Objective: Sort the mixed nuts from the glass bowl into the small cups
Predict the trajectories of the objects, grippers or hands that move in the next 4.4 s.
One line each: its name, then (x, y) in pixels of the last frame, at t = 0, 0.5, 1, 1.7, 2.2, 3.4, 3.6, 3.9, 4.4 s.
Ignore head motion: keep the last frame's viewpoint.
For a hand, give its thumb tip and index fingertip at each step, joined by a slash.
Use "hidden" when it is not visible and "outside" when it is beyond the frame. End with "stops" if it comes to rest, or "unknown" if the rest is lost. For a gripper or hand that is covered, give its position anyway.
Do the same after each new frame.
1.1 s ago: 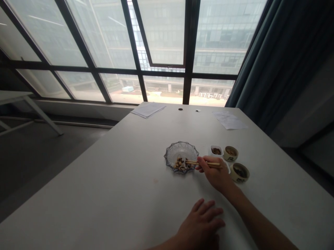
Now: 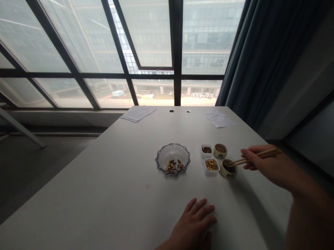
pair of wooden chopsticks: (253, 158) (258, 157) (233, 150) (195, 162) (207, 156) (247, 156) (251, 155) (214, 157) (197, 162)
right hand: (239, 151)/(241, 157) (244, 151)/(251, 158) (223, 142)/(221, 149) (189, 156)/(188, 165) (203, 146)/(200, 155) (232, 150)/(238, 159) (237, 147)/(239, 154) (207, 149)/(206, 156) (193, 154)/(193, 162)

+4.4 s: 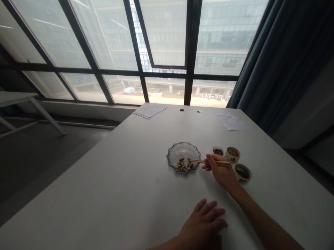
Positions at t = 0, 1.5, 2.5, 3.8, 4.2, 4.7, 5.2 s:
pair of wooden chopsticks: (210, 162) (216, 161) (205, 162) (205, 162) (202, 162) (210, 158) (246, 147)
small reddish-brown nut: hidden hidden hidden hidden (181, 159) (187, 155) (217, 144)
right hand: (206, 154)/(204, 162) (211, 153)/(210, 162) (201, 155)/(199, 163) (201, 157)/(201, 168) (200, 156)/(199, 166) (207, 150)/(204, 157) (239, 138)/(236, 145)

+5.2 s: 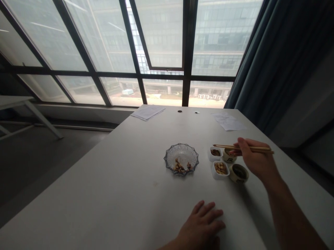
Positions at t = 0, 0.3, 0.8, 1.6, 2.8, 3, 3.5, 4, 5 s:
pair of wooden chopsticks: (242, 148) (243, 147) (199, 164) (200, 163) (244, 148) (246, 148) (206, 166) (202, 166) (247, 148)
right hand: (235, 138)/(233, 145) (235, 138)/(233, 144) (195, 158)/(194, 166) (196, 157)/(195, 165) (236, 139)/(236, 145) (237, 140)/(236, 145) (200, 160)/(200, 169) (198, 158)/(200, 169) (238, 138)/(236, 144)

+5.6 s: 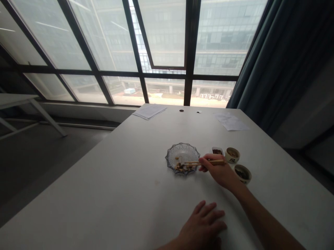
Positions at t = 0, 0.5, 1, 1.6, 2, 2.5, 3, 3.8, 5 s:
pair of wooden chopsticks: (205, 163) (204, 162) (208, 160) (297, 159) (259, 162) (227, 161) (202, 168) (201, 168) (262, 161)
small dark seed: hidden hidden (184, 160) (243, 158) hidden hidden hidden hidden hidden
right hand: (199, 158)/(200, 166) (199, 156)/(199, 165) (205, 151)/(203, 159) (286, 143)/(282, 155) (247, 155)/(250, 159) (219, 154)/(215, 162) (196, 164)/(197, 175) (195, 164)/(196, 173) (249, 150)/(243, 154)

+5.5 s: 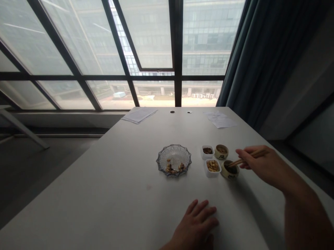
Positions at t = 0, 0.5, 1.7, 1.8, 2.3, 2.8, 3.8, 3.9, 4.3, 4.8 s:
pair of wooden chopsticks: (248, 159) (248, 157) (251, 151) (241, 151) (193, 168) (194, 168) (259, 155) (254, 157) (244, 160) (253, 158)
right hand: (234, 151)/(238, 158) (237, 150)/(239, 158) (240, 141)/(239, 147) (231, 141)/(228, 147) (188, 163)/(188, 170) (190, 159)/(189, 170) (243, 146)/(244, 152) (242, 147)/(243, 154) (232, 157)/(237, 164) (239, 151)/(243, 156)

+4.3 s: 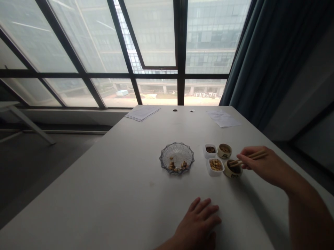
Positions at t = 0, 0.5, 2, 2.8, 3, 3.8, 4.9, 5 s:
pair of wooden chopsticks: (248, 159) (258, 157) (197, 166) (197, 169) (197, 169) (198, 169) (249, 157) (249, 156)
right hand: (236, 156)/(241, 163) (244, 150)/(248, 156) (192, 160)/(191, 167) (191, 163)/(191, 172) (191, 162)/(192, 173) (192, 162)/(191, 172) (236, 150)/(239, 158) (236, 149)/(240, 157)

